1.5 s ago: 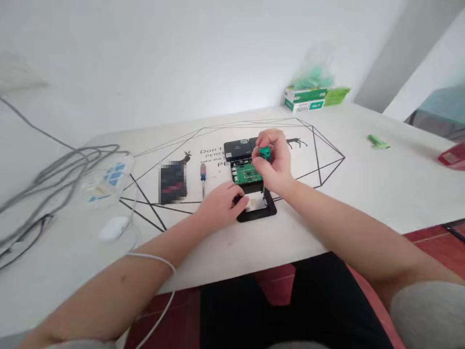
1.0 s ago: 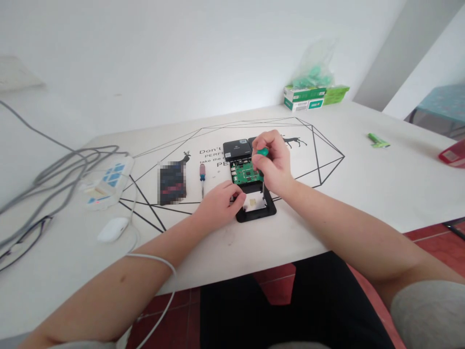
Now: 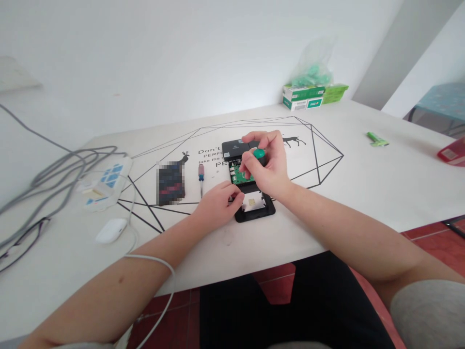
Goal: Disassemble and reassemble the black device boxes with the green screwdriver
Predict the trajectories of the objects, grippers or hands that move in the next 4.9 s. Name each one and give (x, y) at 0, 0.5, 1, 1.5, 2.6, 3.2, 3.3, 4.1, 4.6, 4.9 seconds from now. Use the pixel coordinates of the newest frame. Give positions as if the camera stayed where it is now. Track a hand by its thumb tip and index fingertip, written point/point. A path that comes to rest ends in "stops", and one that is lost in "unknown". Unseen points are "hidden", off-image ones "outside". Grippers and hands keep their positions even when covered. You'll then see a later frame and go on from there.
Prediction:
green-handled screwdriver: (259, 156) (254, 163) (252, 162) (258, 156) (257, 159) (255, 163) (255, 157) (252, 164) (260, 155) (254, 164)
right hand: (245, 152)/(259, 149) (256, 151)/(254, 151) (241, 159)/(242, 153) (245, 152)/(250, 148) (242, 156)/(250, 153) (253, 145)/(248, 147) (248, 149)/(249, 148) (251, 149)/(246, 151) (239, 150)/(255, 148) (256, 145)/(247, 149)

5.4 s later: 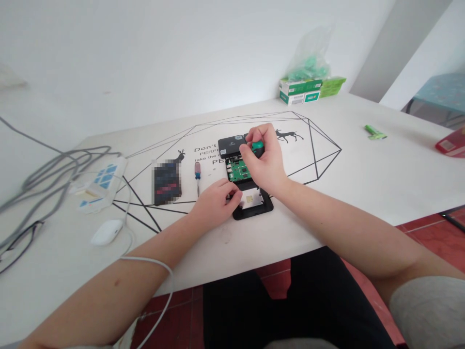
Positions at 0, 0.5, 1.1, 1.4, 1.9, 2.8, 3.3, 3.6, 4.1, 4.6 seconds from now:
green-handled screwdriver: (257, 149) (252, 157) (258, 151) (255, 150) (274, 156) hidden hidden hidden hidden (281, 157)
black device cover with label and metal plate: (252, 202) (252, 200) (252, 199) (252, 199) (252, 199) (254, 199) (252, 199) (251, 202) (240, 187) (219, 169)
left hand: (239, 192)/(237, 200) (247, 207)/(246, 201) (246, 208)/(246, 201) (245, 207)/(244, 202) (244, 207)/(244, 200) (245, 207)/(260, 193) (248, 208)/(242, 204) (247, 210)/(241, 204) (239, 189)/(236, 187) (220, 170)/(218, 172)
right hand: (238, 144)/(254, 145) (252, 140)/(251, 147) (247, 141)/(254, 148) (242, 142)/(250, 146) (263, 130)/(270, 133) (268, 149)/(269, 148) (271, 149)/(272, 146) (272, 150)/(273, 147) (258, 136)/(258, 141) (215, 197)/(213, 156)

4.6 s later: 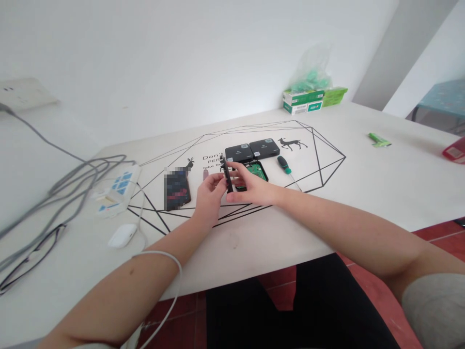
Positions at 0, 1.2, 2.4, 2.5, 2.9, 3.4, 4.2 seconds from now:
black device cover with label and metal plate: (227, 175) (248, 178) (248, 179) (248, 179) (246, 178) (234, 188) (239, 186)
black device box with green circuit board: (252, 174) (252, 174) (252, 174) (252, 174) (246, 187) (235, 198) (240, 197)
left hand: (228, 177)/(226, 179) (237, 196)/(233, 182) (240, 197)/(237, 183) (240, 198)/(237, 183) (239, 191)/(230, 175) (237, 179)/(229, 172) (238, 179)/(231, 172)
right hand: (225, 202)/(222, 163) (256, 192)/(245, 172) (248, 197)/(240, 167) (247, 196)/(239, 167) (248, 197)/(238, 166) (240, 210)/(223, 171) (242, 158)/(252, 177)

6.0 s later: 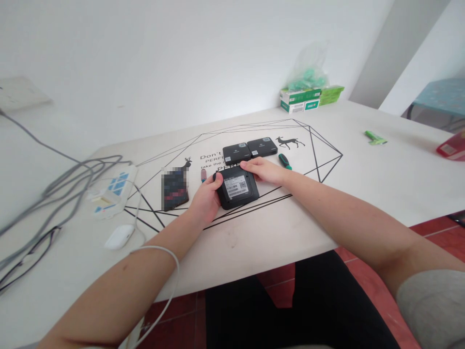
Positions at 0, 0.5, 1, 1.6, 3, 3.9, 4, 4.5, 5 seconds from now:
green-handled screwdriver: (286, 163) (286, 163) (286, 163) (286, 163) (286, 163) (270, 160) (272, 153) (248, 162) (246, 163)
black device cover with label and metal plate: (238, 186) (236, 185) (233, 179) (235, 176) (246, 187) stops
black device box with green circuit board: (238, 197) (237, 196) (235, 192) (237, 187) (247, 200) stops
left hand: (224, 171)/(227, 170) (221, 170)/(225, 170) (220, 171)/(227, 172) (221, 173)/(233, 179) (236, 189)/(230, 198) (219, 187)/(212, 187) (220, 187)/(213, 187) stops
right hand: (239, 162)/(250, 176) (234, 168)/(248, 178) (235, 165)/(244, 175) (239, 162)/(245, 172) (247, 180)/(252, 179) (266, 147)/(272, 152) (273, 140)/(275, 144) (256, 154)/(259, 154) (253, 157)/(257, 155)

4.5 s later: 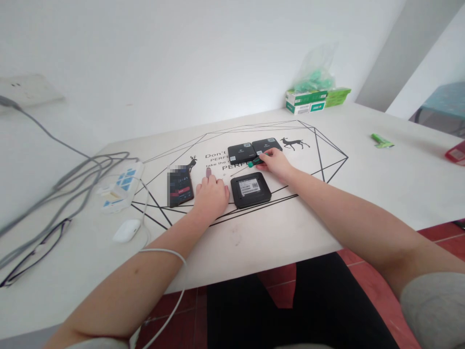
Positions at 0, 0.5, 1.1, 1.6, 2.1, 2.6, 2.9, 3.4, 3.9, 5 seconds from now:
left hand: (226, 187)/(220, 187) (226, 187)/(220, 187) (226, 187)/(222, 187) (227, 188)/(223, 188) (227, 194)/(235, 180) (228, 200)/(236, 179) (228, 201)/(234, 179) (237, 187)/(230, 177) (252, 204)/(234, 177) (252, 204)/(235, 178)
right hand: (260, 155)/(264, 154) (257, 157)/(262, 155) (262, 151)/(261, 155) (263, 149)/(264, 154) (262, 149)/(264, 154) (266, 146)/(268, 151) (261, 151)/(265, 153) (256, 159)/(259, 156) (255, 160)/(258, 157) (254, 154)/(258, 159)

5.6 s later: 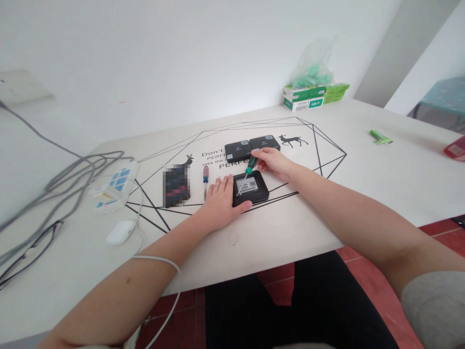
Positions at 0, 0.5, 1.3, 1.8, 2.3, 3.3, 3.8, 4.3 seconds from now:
green-handled screwdriver: (251, 166) (252, 166) (252, 168) (251, 168) (251, 167) (258, 159) (258, 159) (254, 158)
left hand: (250, 200)/(231, 176) (250, 198)/(231, 176) (241, 198)/(234, 178) (233, 200)/(232, 178) (234, 198)/(235, 177) (238, 192)/(238, 199) (234, 196)/(240, 202) (242, 205)/(241, 203)
right hand: (250, 151)/(255, 158) (252, 152)/(257, 159) (250, 153)/(255, 160) (250, 154)/(256, 159) (248, 155)/(255, 160) (260, 145)/(266, 151) stops

